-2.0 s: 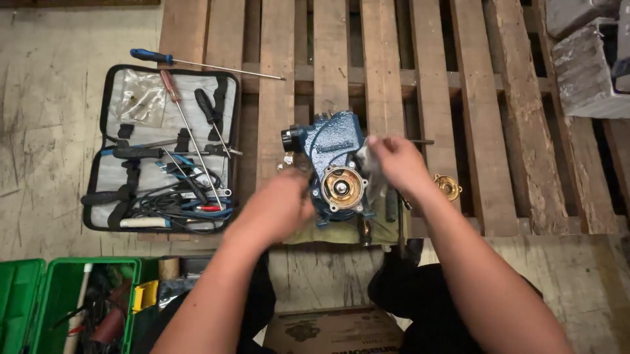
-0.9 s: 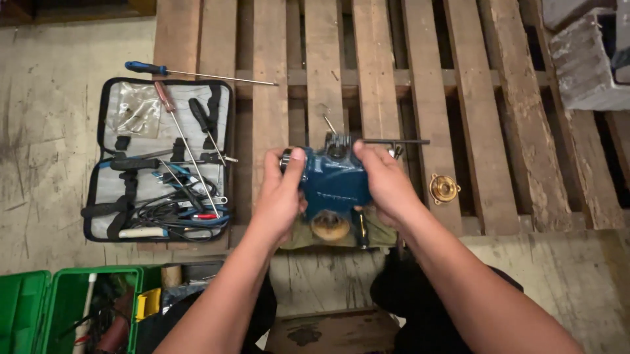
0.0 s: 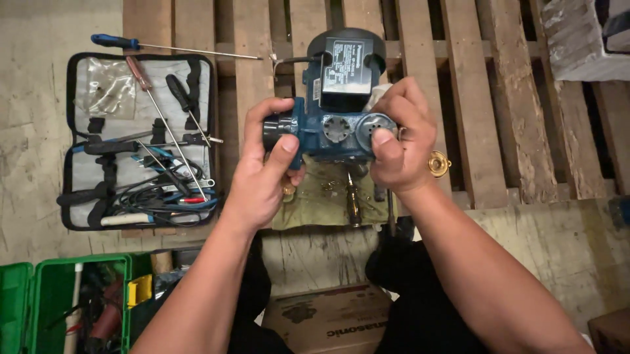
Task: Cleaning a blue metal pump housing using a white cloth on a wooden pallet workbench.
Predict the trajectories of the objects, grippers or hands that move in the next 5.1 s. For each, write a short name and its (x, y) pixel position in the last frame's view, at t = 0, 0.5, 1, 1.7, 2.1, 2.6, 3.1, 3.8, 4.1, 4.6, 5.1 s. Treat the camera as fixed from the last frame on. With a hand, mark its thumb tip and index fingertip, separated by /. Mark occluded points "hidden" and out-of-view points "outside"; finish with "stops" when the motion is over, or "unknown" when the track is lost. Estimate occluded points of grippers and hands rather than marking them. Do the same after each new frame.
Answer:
blue metal pump housing: (337, 103) (341, 89) (348, 97) (408, 142) (410, 150) (337, 150) (325, 157) (317, 141) (314, 132) (315, 134) (324, 136)
white cloth: (378, 95) (387, 86) (409, 87) (493, 146) (484, 152) hidden hidden (391, 131) (413, 125) (412, 142) (346, 161)
left hand: (291, 133)/(285, 97) (284, 134)/(281, 100) (281, 154)/(280, 104) (311, 272)/(289, 217) (315, 282)/(292, 224) (318, 156)/(297, 106) (310, 133)/(290, 113) (284, 105)/(270, 101) (276, 98)/(263, 97) (280, 102)/(264, 101) (296, 104)/(278, 99)
right hand: (375, 133)/(370, 123) (396, 134)/(380, 110) (423, 156)/(397, 107) (516, 254)/(491, 149) (527, 259)/(488, 147) (400, 100)/(383, 125) (359, 110)/(353, 124) (385, 88)/(398, 96) (435, 111)/(436, 96) (424, 142)/(425, 120) (351, 181)/(346, 166)

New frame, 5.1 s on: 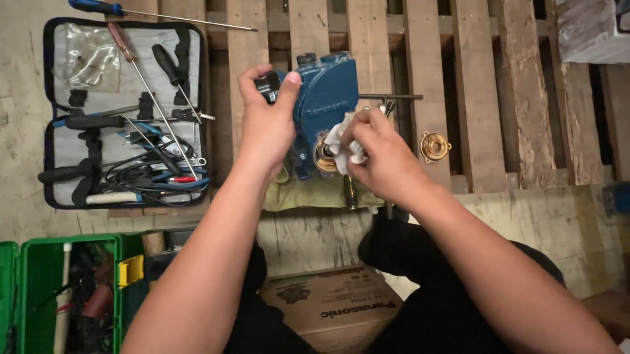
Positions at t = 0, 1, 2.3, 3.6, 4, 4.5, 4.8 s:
white cloth: (344, 141) (353, 155) (345, 159) (328, 151) (326, 150) (367, 149) (350, 133)
right hand: (348, 162)/(344, 146) (352, 180)/(345, 141) (356, 178)/(344, 140) (338, 165)/(333, 141) (347, 164)/(335, 145) (375, 165)/(384, 154) (362, 154)/(353, 132)

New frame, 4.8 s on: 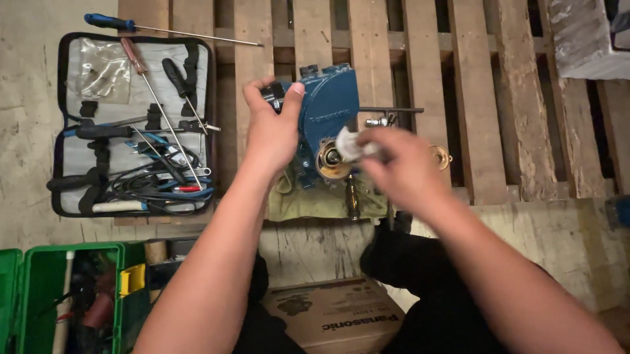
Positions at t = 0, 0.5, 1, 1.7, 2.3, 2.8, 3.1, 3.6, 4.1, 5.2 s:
blue metal pump housing: (325, 121) (313, 117) (306, 115) (322, 125) (325, 126) (319, 121) (317, 122) (318, 119) (320, 126) (311, 118)
white cloth: (352, 146) (336, 134) (335, 133) (325, 177) (357, 140) (337, 142) (337, 158) (330, 156) (352, 174) (351, 137)
left hand: (300, 86)/(274, 83) (278, 84)/(256, 84) (268, 83)/(249, 87) (289, 86)/(270, 81) (296, 88)/(274, 82) (287, 87)/(262, 86) (280, 87)/(258, 86) (285, 88)/(263, 86) (286, 89)/(266, 85) (271, 82)/(257, 87)
right hand: (365, 165)/(356, 144) (346, 173)/(330, 143) (340, 167)/(329, 142) (326, 200)/(315, 180) (362, 160)/(363, 135) (349, 179)/(344, 158) (328, 197)/(326, 177) (331, 181)/(324, 153) (367, 187)/(354, 167) (337, 175)/(340, 141)

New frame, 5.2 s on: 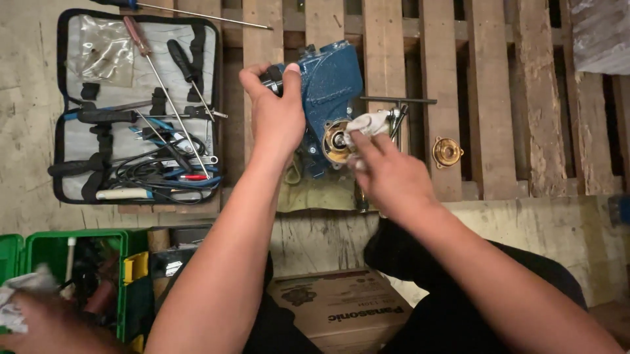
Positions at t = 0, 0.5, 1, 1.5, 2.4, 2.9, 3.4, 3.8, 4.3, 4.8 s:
blue metal pump housing: (327, 106) (331, 109) (337, 109) (333, 108) (341, 111) (347, 112) (335, 112) (338, 112) (336, 110) (351, 137)
white cloth: (366, 128) (360, 143) (365, 139) (370, 137) (357, 146) (355, 142) (368, 158) (396, 167) (386, 176) hidden
left hand: (287, 67)/(271, 72) (291, 73)/(270, 76) (304, 78)/(276, 78) (300, 67)/(274, 66) (308, 69)/(284, 65) (317, 71)/(293, 62) (308, 69)/(282, 63) (312, 69)/(289, 59) (307, 61)/(282, 55) (334, 76)/(312, 77)
right hand: (351, 167)/(353, 132) (349, 171)/(338, 162) (357, 175)/(353, 166) (387, 151)/(377, 139) (348, 186)/(352, 169) (339, 180)/(333, 156) (379, 163)/(381, 155) (391, 161)/(398, 161) (355, 120)/(356, 133) (363, 150)/(373, 176)

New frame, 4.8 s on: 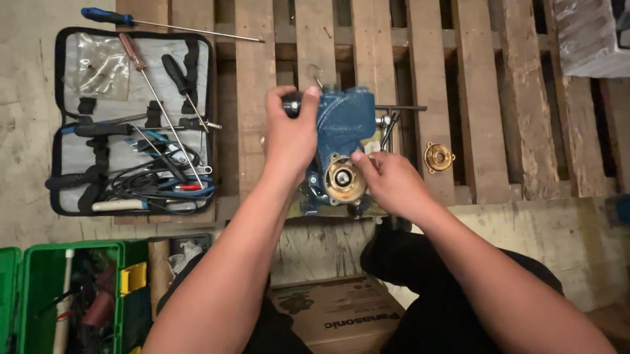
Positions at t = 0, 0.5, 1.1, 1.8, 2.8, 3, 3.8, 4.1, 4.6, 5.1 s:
blue metal pump housing: (339, 146) (335, 143) (332, 143) (332, 124) (348, 140) (342, 141) (335, 140) stops
white cloth: hidden hidden (372, 170) (337, 143) hidden hidden (334, 162) (333, 160) (329, 162) (328, 165)
left hand: (320, 88)/(299, 89) (326, 114)/(288, 77) (313, 143)/(288, 91) (318, 137)/(287, 75) (334, 154)/(302, 93) (330, 156)/(298, 93) (321, 152)/(289, 93) (319, 153)/(287, 94) (320, 155)/(287, 94) (320, 159)/(287, 95)
right hand: (352, 159)/(363, 183) (346, 157)/(356, 181) (366, 139)/(362, 129) (348, 158)/(342, 146) (360, 174)/(349, 160) (348, 191)/(344, 164) (356, 177)/(346, 165) (345, 178)/(339, 164) (346, 185)/(336, 164) (342, 184)/(332, 169)

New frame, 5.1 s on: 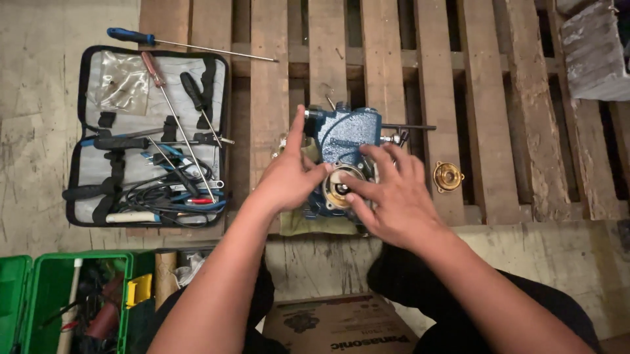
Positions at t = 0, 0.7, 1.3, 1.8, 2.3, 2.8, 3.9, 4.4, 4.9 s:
white cloth: (338, 178) hidden hidden hidden hidden hidden (385, 192) (385, 192) hidden
right hand: (351, 197)/(342, 182) (347, 204)/(346, 183) (343, 210)/(346, 178) (337, 210)/(347, 174) (339, 219)/(351, 186) (335, 212)/(351, 179) (361, 213)/(354, 196) (378, 186)/(373, 178) (346, 180)/(346, 170)

